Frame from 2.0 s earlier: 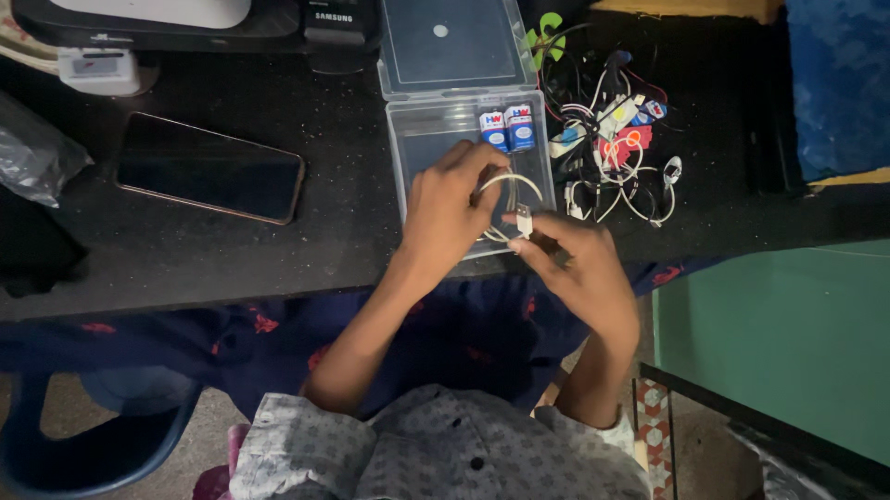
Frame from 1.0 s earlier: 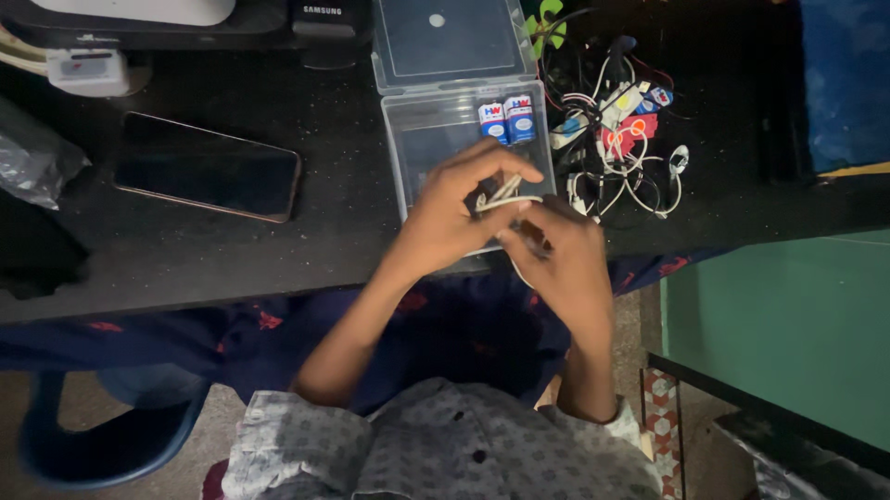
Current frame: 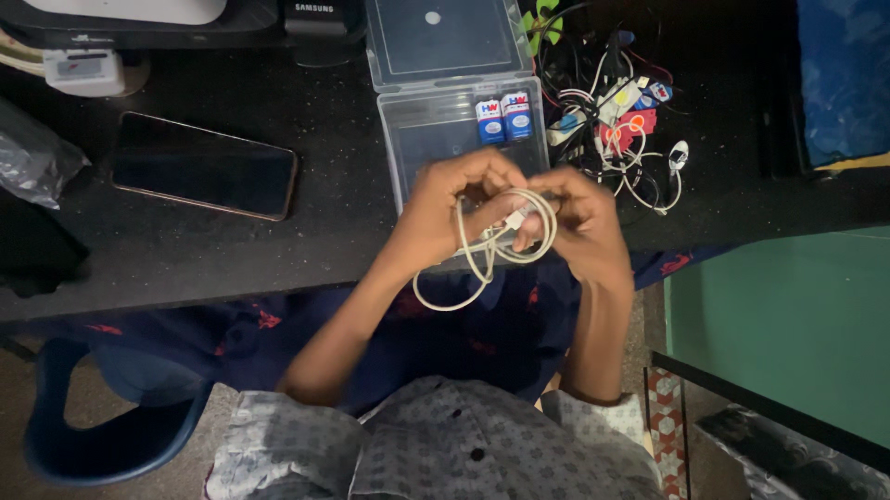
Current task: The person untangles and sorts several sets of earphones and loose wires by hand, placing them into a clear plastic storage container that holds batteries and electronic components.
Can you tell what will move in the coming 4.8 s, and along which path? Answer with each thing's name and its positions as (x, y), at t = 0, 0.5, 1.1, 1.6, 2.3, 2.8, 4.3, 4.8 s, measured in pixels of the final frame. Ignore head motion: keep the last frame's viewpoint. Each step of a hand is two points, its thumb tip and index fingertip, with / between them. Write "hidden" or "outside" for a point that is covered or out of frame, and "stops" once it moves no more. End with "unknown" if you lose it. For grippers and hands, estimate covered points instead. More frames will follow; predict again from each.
white USB cable: (498, 236) (514, 211) (499, 186) (471, 166) (445, 173) (453, 213) (481, 274) (487, 299)
left hand: (520, 201)/(521, 186) (499, 190)/(515, 175) (465, 134)/(470, 126) (451, 125)/(471, 104) (376, 110)/(487, 87) (374, 154)/(495, 132) (424, 208)/(462, 182) (135, 217)/(142, 214)
right hand: (523, 219)/(530, 189) (656, 176)/(657, 184) (795, 257)/(783, 258) (740, 255)/(740, 241) (637, 223)/(638, 215) (564, 253)/(606, 163) (692, 239)/(685, 232) outside/(888, 367)

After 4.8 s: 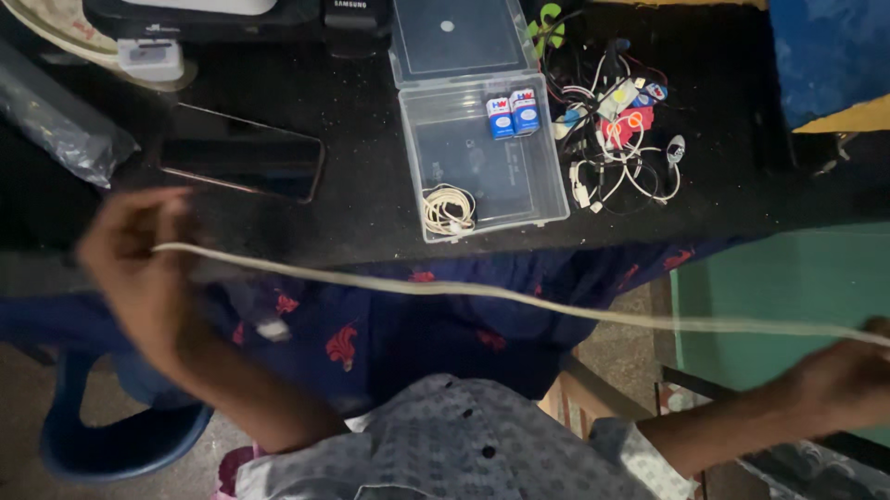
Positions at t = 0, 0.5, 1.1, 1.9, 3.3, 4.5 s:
white USB cable: (494, 292) (492, 294) (611, 296) (603, 228) (612, 130) (640, 116)
white earphones: (448, 210) (448, 210) (448, 210) (448, 210) (454, 222) (438, 104)
left hand: (182, 200)/(187, 199) (149, 214)/(180, 232) (627, 204)/(697, 137) (482, 213)/(492, 168) (441, 222)/(462, 195) (436, 98)/(444, 83)
right hand: outside/(878, 367) outside (661, 295)/(640, 231) (705, 148)/(696, 155) (625, 161)/(629, 153) (473, 147)/(470, 127)

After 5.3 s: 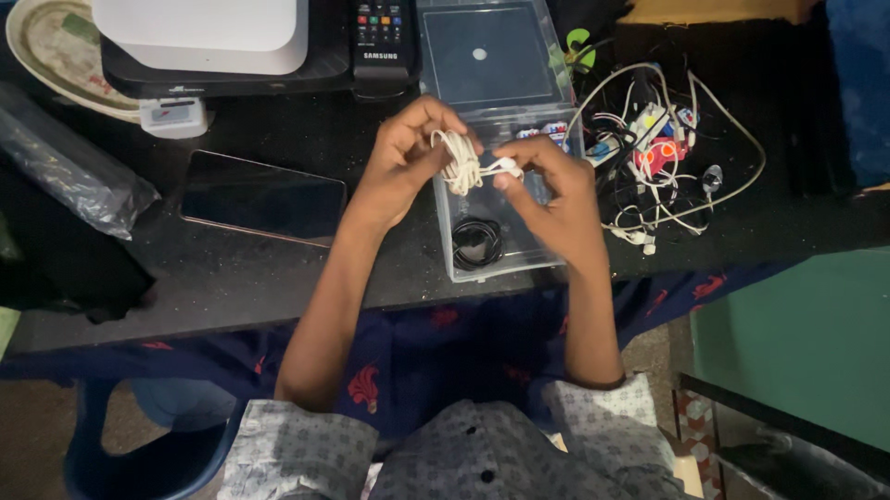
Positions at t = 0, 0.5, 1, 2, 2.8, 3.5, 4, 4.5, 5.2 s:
white earphones: (460, 161) (474, 161) (475, 149) (460, 148) (471, 156) (458, 140) (467, 142) (467, 141) (480, 159)
left hand: (458, 147)/(463, 131) (460, 144)/(464, 123) (459, 139)/(463, 119) (445, 127)/(458, 118) (467, 140)/(478, 133) (444, 122)/(456, 115) (443, 128)/(461, 113) (438, 132)/(461, 100) (457, 135)/(480, 118)
right hand: (496, 178)/(501, 153) (524, 152)/(525, 141) (506, 167)/(505, 149) (538, 167)/(521, 153) (484, 173)/(491, 160) (520, 171)/(543, 182) (492, 178)/(490, 133) (508, 164)/(501, 157) (536, 168)/(534, 160)

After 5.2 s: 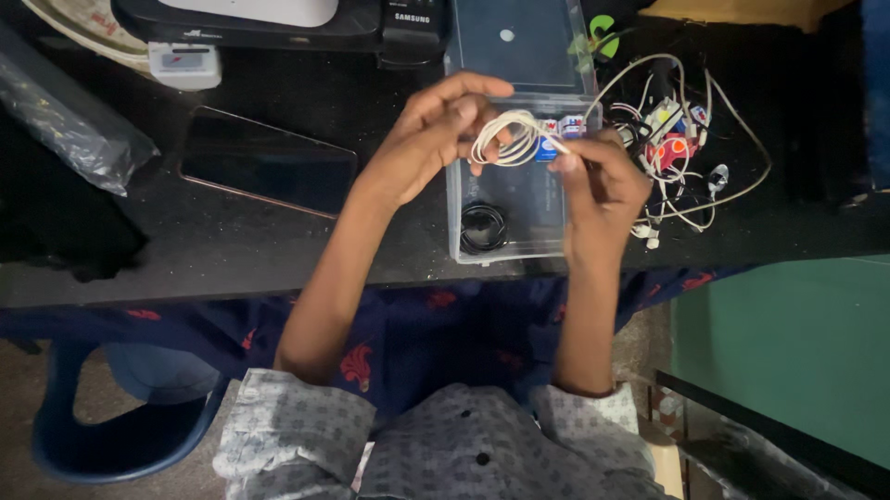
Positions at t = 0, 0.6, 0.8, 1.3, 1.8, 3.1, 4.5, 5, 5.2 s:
white earphones: (508, 139) (498, 141) (507, 137) (491, 115) (498, 126) (510, 177) (518, 135) (505, 153) (514, 174)
left hand: (482, 111)/(508, 94) (501, 148)/(512, 109) (487, 147)/(506, 91) (477, 126)/(484, 68) (477, 116)/(489, 89) (515, 182)/(539, 158) (494, 152)/(525, 96) (491, 133)/(510, 117) (508, 166)/(533, 129)
right hand: (560, 153)/(560, 144) (540, 152)/(537, 133) (531, 188)/(529, 171) (554, 237)/(551, 220) (673, 223)/(674, 218) (686, 209)/(672, 218) (620, 269)/(604, 273) (774, 249)/(745, 247) (755, 211)/(744, 212)

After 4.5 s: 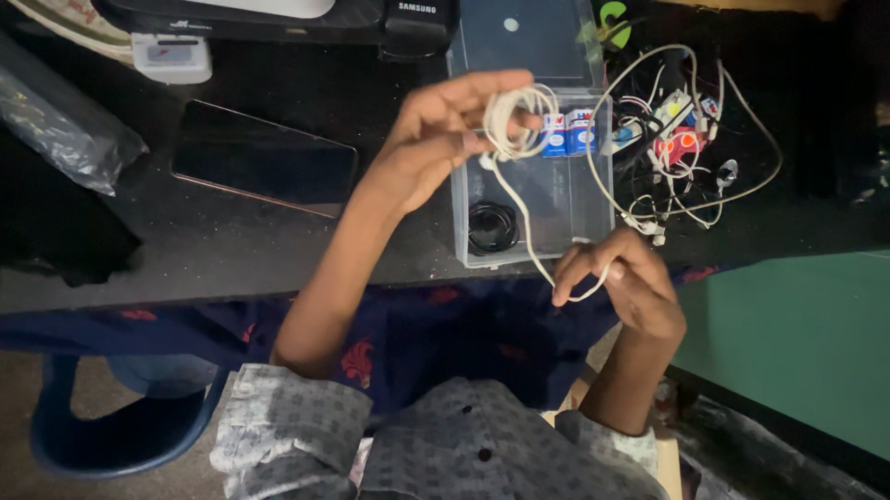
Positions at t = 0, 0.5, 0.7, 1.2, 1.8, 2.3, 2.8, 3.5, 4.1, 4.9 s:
white earphones: (517, 128) (503, 145) (513, 168) (528, 140) (511, 109) (517, 110) (531, 117) (527, 161) (487, 167) (510, 177)
left hand: (492, 147)/(526, 86) (489, 125)/(510, 108) (507, 161)/(533, 122) (510, 171)/(539, 97) (473, 134)/(503, 32) (488, 133)/(527, 57) (488, 150)/(528, 47) (494, 158)/(539, 58) (472, 145)/(488, 123) (500, 143)/(509, 134)
right hand: (622, 268)/(605, 272) (781, 247)/(751, 244) (765, 210)/(753, 210) (780, 185)/(754, 168) (682, 321)/(670, 317) (687, 280)/(671, 256) (524, 164)/(534, 142) (582, 167)/(588, 120) (543, 199)/(542, 190) (521, 186)/(523, 179)

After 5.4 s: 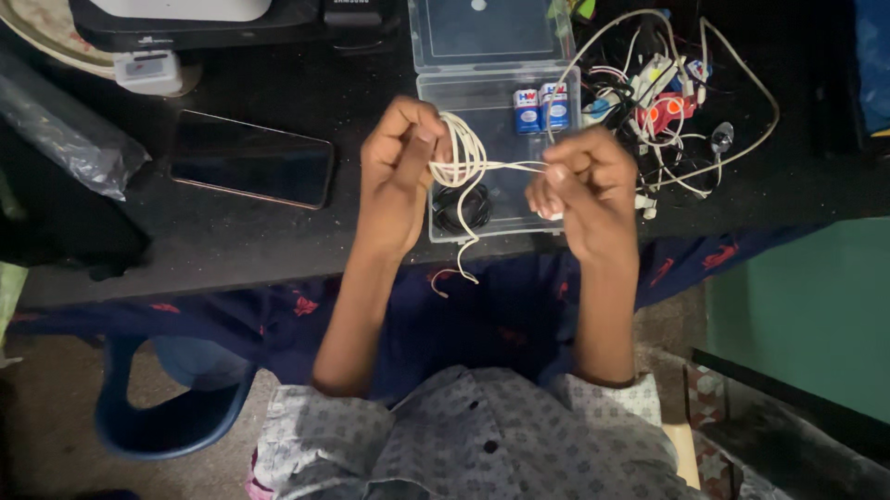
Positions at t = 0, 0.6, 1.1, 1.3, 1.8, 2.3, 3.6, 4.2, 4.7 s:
white earphones: (462, 156) (472, 157) (481, 151) (480, 152) (494, 164) (499, 166) (458, 149) (438, 132) (489, 133)
left hand: (436, 127)/(443, 137) (453, 137)/(470, 117) (472, 177)/(488, 112) (481, 172)/(495, 112) (455, 155)/(477, 127) (457, 152)/(478, 126) (417, 123)/(422, 100) (383, 122)/(397, 66) (429, 136)/(441, 76)
right hand: (552, 169)/(550, 163) (559, 164)/(535, 144) (488, 178)/(485, 150) (497, 168)/(502, 155) (569, 146)/(572, 146) (601, 136)/(592, 139) (608, 185)/(602, 157) (519, 273)/(500, 271) (620, 233)/(610, 184)

